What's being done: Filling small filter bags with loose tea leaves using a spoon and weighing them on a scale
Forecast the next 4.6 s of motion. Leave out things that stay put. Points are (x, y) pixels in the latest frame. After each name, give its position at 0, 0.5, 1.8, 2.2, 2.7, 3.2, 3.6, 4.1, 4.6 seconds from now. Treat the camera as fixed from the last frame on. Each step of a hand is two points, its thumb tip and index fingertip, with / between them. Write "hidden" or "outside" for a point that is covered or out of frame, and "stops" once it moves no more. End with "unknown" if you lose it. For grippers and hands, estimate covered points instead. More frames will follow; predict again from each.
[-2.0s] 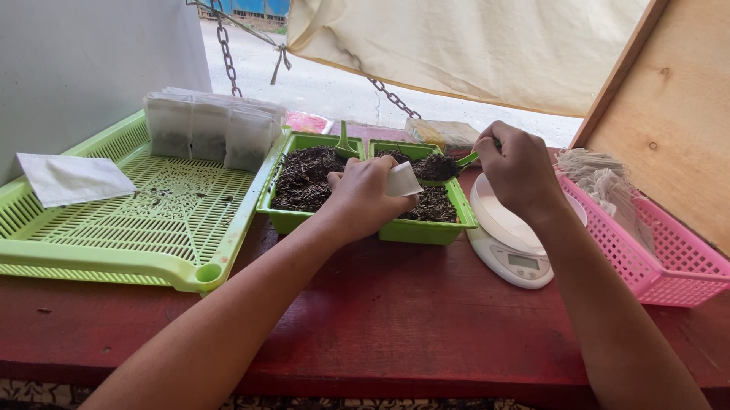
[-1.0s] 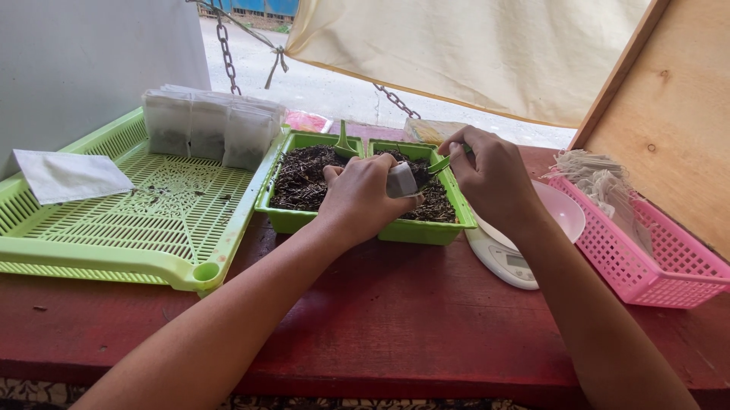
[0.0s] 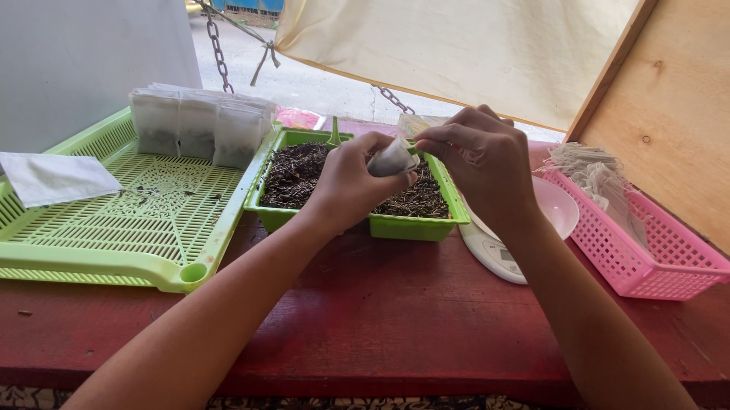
white filter tea bag: (391, 158) (399, 156) (391, 159) (393, 159) (409, 136) (416, 151) (423, 152) (416, 137) (417, 132)
green plastic spoon: (412, 146) (420, 129) (428, 181) (422, 193) stops
left hand: (413, 180)/(400, 148) (408, 149)/(411, 128) (412, 159)/(399, 137) (412, 160)/(400, 147) (412, 162)/(401, 140) (414, 172)/(411, 153) (413, 173)/(412, 161) (406, 160)/(404, 139) (399, 146)/(396, 136)
right hand: (417, 141)/(421, 136) (435, 128)/(434, 119) (442, 169)/(440, 167) (430, 140)/(417, 163) (433, 143)/(432, 137) (428, 138)/(429, 141) (448, 135)/(435, 116) (432, 140)/(436, 148) (418, 154)/(416, 152)

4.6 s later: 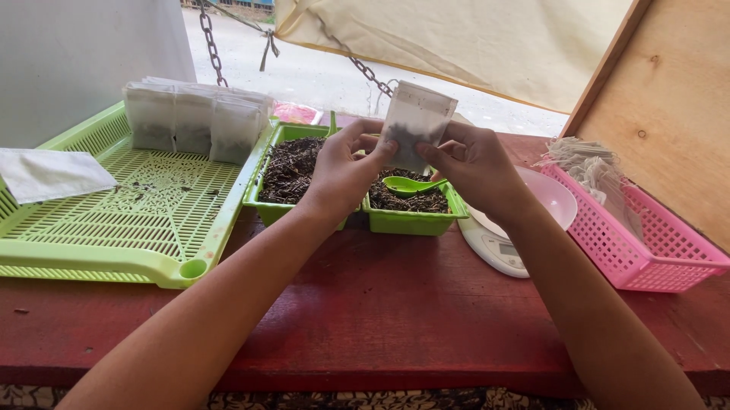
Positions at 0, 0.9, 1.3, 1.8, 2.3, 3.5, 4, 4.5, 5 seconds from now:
white filter tea bag: (415, 125) (418, 125) (421, 124) (419, 134) (422, 133) (407, 146) (408, 154) (409, 159) (420, 147)
left hand: (397, 140)/(394, 129) (400, 142)/(392, 146) (397, 151)/(397, 137) (385, 150)/(397, 142) (403, 151)/(402, 140) (400, 143)/(393, 140) (404, 141)/(392, 139) (402, 145)/(394, 138) (406, 142)/(402, 138)
right hand: (416, 148)/(414, 146) (408, 163)/(411, 136) (412, 156)/(411, 137) (406, 163)/(403, 144) (405, 164)/(408, 144) (411, 148)/(402, 144) (410, 150)/(404, 146) (408, 157)/(404, 153) (418, 138)/(422, 140)

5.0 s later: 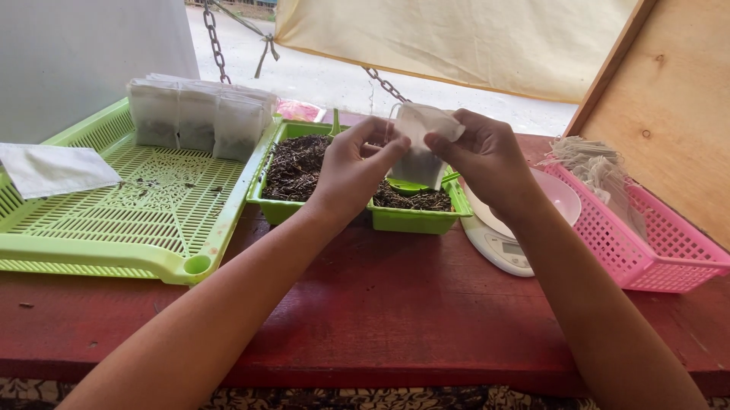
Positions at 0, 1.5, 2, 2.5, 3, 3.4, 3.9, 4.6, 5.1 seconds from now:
white filter tea bag: (423, 145) (417, 112) (417, 118) (422, 109) (421, 108) (421, 123) (418, 132) (417, 142) (420, 144)
right hand: (422, 136)/(425, 138) (429, 135)/(429, 141) (417, 156)/(415, 144) (418, 157)/(416, 137) (415, 156)/(417, 139) (425, 135)/(423, 128) (422, 139)/(420, 136) (408, 151)/(408, 142) (406, 156)/(409, 143)

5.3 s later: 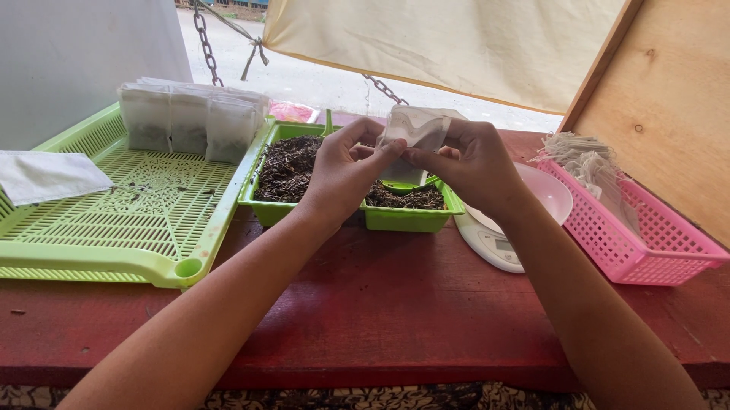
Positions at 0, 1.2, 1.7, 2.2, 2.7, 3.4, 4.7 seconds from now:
white filter tea bag: (411, 143) (410, 134) (417, 132) (422, 124) (420, 124) (420, 133) (520, 179)
left hand: (403, 144)/(397, 142) (394, 137)/(392, 135) (403, 139)/(394, 125) (409, 148)/(397, 131) (400, 153)/(396, 132) (410, 153)/(404, 139) (506, 156)/(501, 166)
right hand: (399, 153)/(401, 144) (408, 156)/(400, 145) (408, 155)/(402, 144) (411, 143)/(408, 144) (419, 133)/(413, 142) (420, 166)/(414, 148) (549, 177)/(529, 178)

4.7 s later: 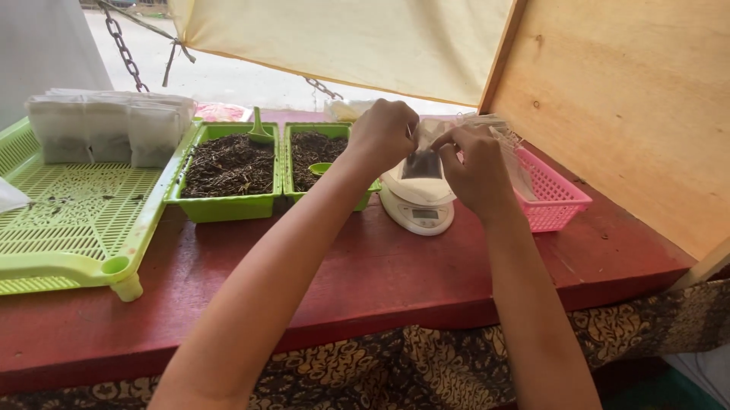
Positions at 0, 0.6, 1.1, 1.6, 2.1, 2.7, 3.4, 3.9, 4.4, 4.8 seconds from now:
white filter tea bag: (424, 151) (424, 169) stops
left hand: (416, 134)/(413, 143) (409, 142)/(408, 142) (369, 134)/(372, 132) (355, 147)/(374, 143) (360, 148)/(378, 141) (370, 147)/(376, 144) (381, 143)/(373, 147) (386, 144)/(371, 151) stops
right hand: (446, 147)/(432, 150) (433, 140)/(433, 167) (474, 122)/(463, 141) (476, 125)/(467, 143) (478, 125)/(468, 142) (473, 127)/(463, 145) stops

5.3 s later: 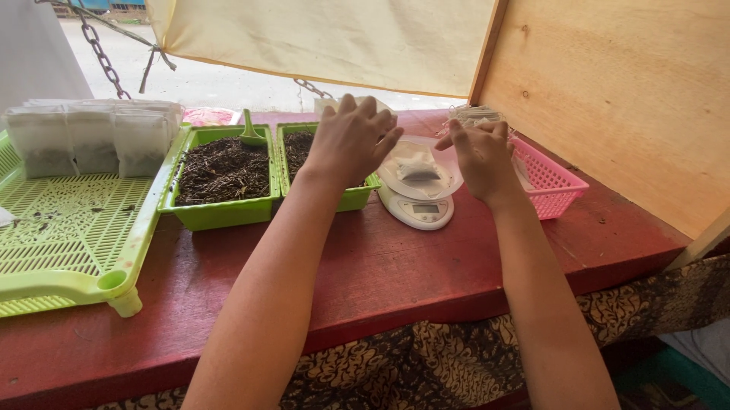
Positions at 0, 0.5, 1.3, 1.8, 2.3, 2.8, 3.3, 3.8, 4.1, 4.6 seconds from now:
white filter tea bag: (416, 166) (416, 166) (421, 121) (416, 110) (317, 102) (110, 98) (53, 143) (65, 152) (72, 155) (72, 155)
left hand: (406, 127)/(388, 125) (421, 148)/(401, 162) (417, 127)/(408, 117) (415, 101)/(407, 97) (306, 98)/(303, 97) (91, 97)/(72, 83) (8, 139)/(25, 147) (46, 146)/(32, 149) (49, 145)/(34, 169) (56, 160)/(55, 172)
right hand: (453, 123)/(438, 148) (436, 130)/(424, 162) (439, 127)/(436, 118) (430, 108)/(453, 81) (320, 98)/(321, 95) (134, 97)/(132, 96) (77, 132)/(73, 138) (90, 138)/(94, 135) (97, 140)/(103, 134) (84, 142)/(103, 134)

